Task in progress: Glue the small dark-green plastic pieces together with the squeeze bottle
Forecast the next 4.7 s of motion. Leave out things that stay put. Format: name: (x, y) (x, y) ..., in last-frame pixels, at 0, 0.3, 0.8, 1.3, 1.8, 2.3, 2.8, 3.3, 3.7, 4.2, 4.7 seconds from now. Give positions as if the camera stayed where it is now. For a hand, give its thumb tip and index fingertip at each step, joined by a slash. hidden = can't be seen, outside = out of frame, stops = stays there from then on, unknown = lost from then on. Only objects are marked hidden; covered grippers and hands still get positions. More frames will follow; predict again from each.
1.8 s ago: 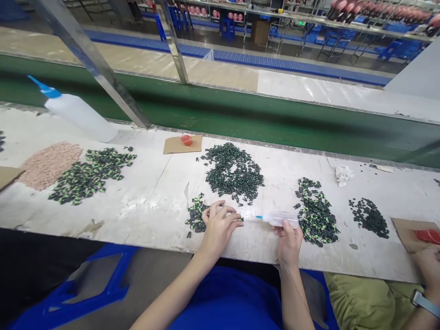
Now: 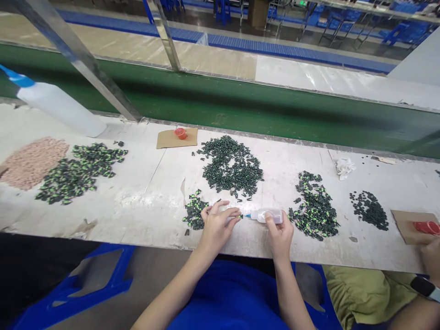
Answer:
small clear glue bottle with blue tip: (266, 216) (265, 217) (270, 217) (274, 203) stops
small dark-green and lime plastic piece: (241, 216) (241, 217) (241, 216) (239, 216) (240, 216) (241, 215) (244, 218) (247, 226) (246, 227) (254, 230) hidden
left hand: (237, 216)/(240, 213) (236, 216)/(241, 213) (237, 216)/(241, 213) (218, 201)/(221, 202) (246, 219)/(251, 221) (237, 215)/(241, 214) (238, 217)/(243, 219) (242, 227)/(248, 225) (244, 230)/(247, 228) (252, 234)/(255, 231) (214, 213)/(215, 219)
right hand: (267, 213)/(269, 220) (266, 214)/(268, 221) (272, 213)/(272, 218) (267, 205)/(285, 200) (245, 225)/(249, 217) (254, 221)/(252, 210) (247, 221)/(242, 217) (247, 229)/(251, 218) (246, 232)/(252, 219) (255, 233)/(255, 225) (276, 213)/(288, 201)

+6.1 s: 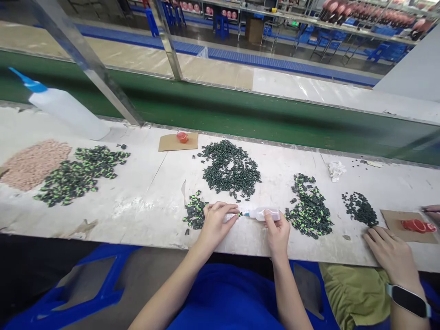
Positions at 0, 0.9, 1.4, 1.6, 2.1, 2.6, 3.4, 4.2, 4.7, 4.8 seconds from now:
small clear glue bottle with blue tip: (264, 214) (264, 214) (263, 214) (264, 214) (272, 205) stops
small dark-green and lime plastic piece: (240, 214) (240, 214) (240, 214) (240, 214) (240, 214) (240, 214) (243, 215) (248, 217) (249, 220) (250, 219)
left hand: (236, 216)/(239, 210) (236, 216)/(239, 211) (237, 216)/(239, 211) (236, 215)/(239, 211) (238, 199)/(242, 201) (246, 206)/(250, 209) (237, 213)/(242, 214) (246, 220)/(247, 217) stops
right hand: (266, 210)/(265, 216) (266, 210)/(264, 216) (265, 210)/(264, 217) (265, 210)/(265, 217) (264, 208)/(282, 210) (255, 218)/(271, 211) (248, 218)/(244, 216) (250, 221)/(254, 219) (250, 227)/(258, 227) (252, 226)/(260, 225)

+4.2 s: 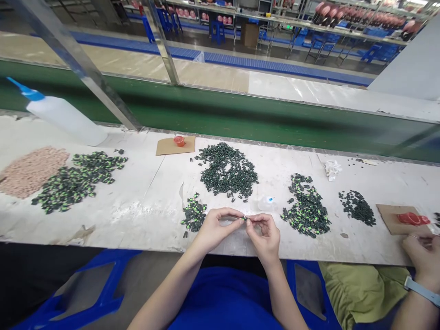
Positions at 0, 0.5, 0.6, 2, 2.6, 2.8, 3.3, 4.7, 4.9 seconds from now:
small clear glue bottle with blue tip: (266, 203) (266, 203) (266, 203) (266, 203) (266, 205) (272, 209) (266, 213) (261, 213) (261, 213)
small dark-green and lime plastic piece: (245, 217) (247, 221) (248, 220) (270, 224) hidden hidden hidden hidden hidden
left hand: (243, 221)/(244, 217) (244, 223)/(246, 218) (245, 223)/(247, 217) (247, 222)/(255, 214) (202, 193)/(205, 195) (221, 202)/(225, 203) (232, 215)/(237, 202) (234, 215)/(235, 212) (234, 215)/(235, 212)
right hand: (248, 221)/(252, 220) (248, 228)/(255, 227) (249, 226)/(257, 225) (273, 226)/(276, 223) (262, 209)/(268, 204) (263, 214)/(270, 210) (268, 209)/(268, 218) (264, 209)/(263, 218) (265, 209)/(264, 219)

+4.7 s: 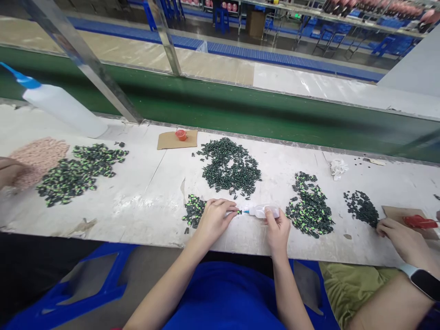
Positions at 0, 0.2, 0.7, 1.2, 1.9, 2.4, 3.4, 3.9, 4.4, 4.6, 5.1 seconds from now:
small clear glue bottle with blue tip: (264, 212) (264, 212) (264, 213) (277, 204) (274, 211) stops
small dark-green and lime plastic piece: (239, 212) (239, 212) (240, 212) (239, 212) (239, 212) (241, 214) (246, 217) (250, 222) (250, 227) stops
left hand: (236, 212)/(237, 209) (236, 213)/(237, 210) (236, 212)/(237, 211) (232, 197)/(232, 197) (235, 196)/(238, 198) (240, 215)/(244, 215) (241, 218)/(245, 216) (246, 224)/(247, 215) (246, 229)/(244, 227) (247, 225)/(251, 224) (245, 223)/(253, 228)
right hand: (267, 208)/(266, 217) (268, 208)/(267, 218) (267, 208)/(266, 218) (269, 208)/(285, 208) (267, 219)/(291, 215) (250, 219)/(245, 217) (249, 220)/(246, 219) (254, 227)/(252, 227) (252, 232)/(255, 233) (254, 227)/(259, 223) (251, 229)/(257, 223)

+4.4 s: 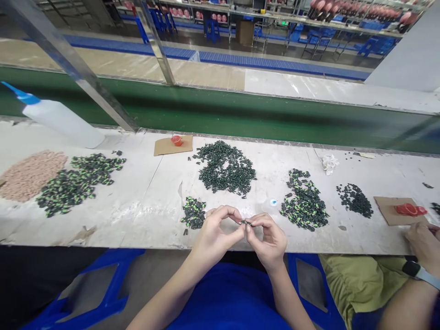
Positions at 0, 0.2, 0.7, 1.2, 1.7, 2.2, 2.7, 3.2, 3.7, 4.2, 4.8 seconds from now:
small clear glue bottle with blue tip: (269, 205) (269, 205) (269, 205) (269, 205) (269, 205) (266, 210) (259, 209) stops
left hand: (242, 224)/(240, 222) (243, 220)/(247, 219) (240, 218)/(249, 222) (207, 199)/(210, 196) (217, 203)/(219, 205) (232, 212)/(235, 211) stops
right hand: (248, 227)/(250, 227) (250, 222)/(254, 218) (246, 224)/(252, 218) (307, 206)/(310, 206) (267, 211)/(274, 200) (262, 214)/(267, 210) (260, 209)/(262, 214) stops

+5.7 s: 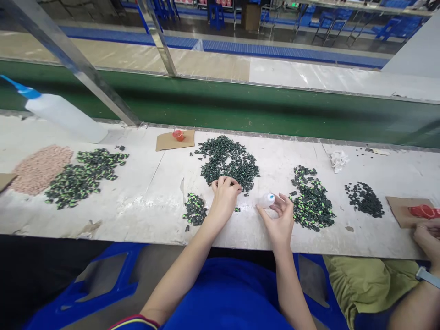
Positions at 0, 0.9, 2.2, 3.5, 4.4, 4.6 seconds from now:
small dark-green and lime plastic piece: (237, 209) hidden (244, 215) (253, 220) hidden hidden
left hand: (239, 189)/(243, 193) (244, 210)/(248, 210) (240, 216)/(243, 216) (251, 223)/(253, 225) (197, 206)/(210, 210) (229, 209)/(237, 212)
right hand: (259, 206)/(277, 196) (249, 211)/(247, 210) (246, 217)/(244, 215) (253, 225)/(258, 223) (260, 207)/(268, 201) (262, 212)/(270, 206)

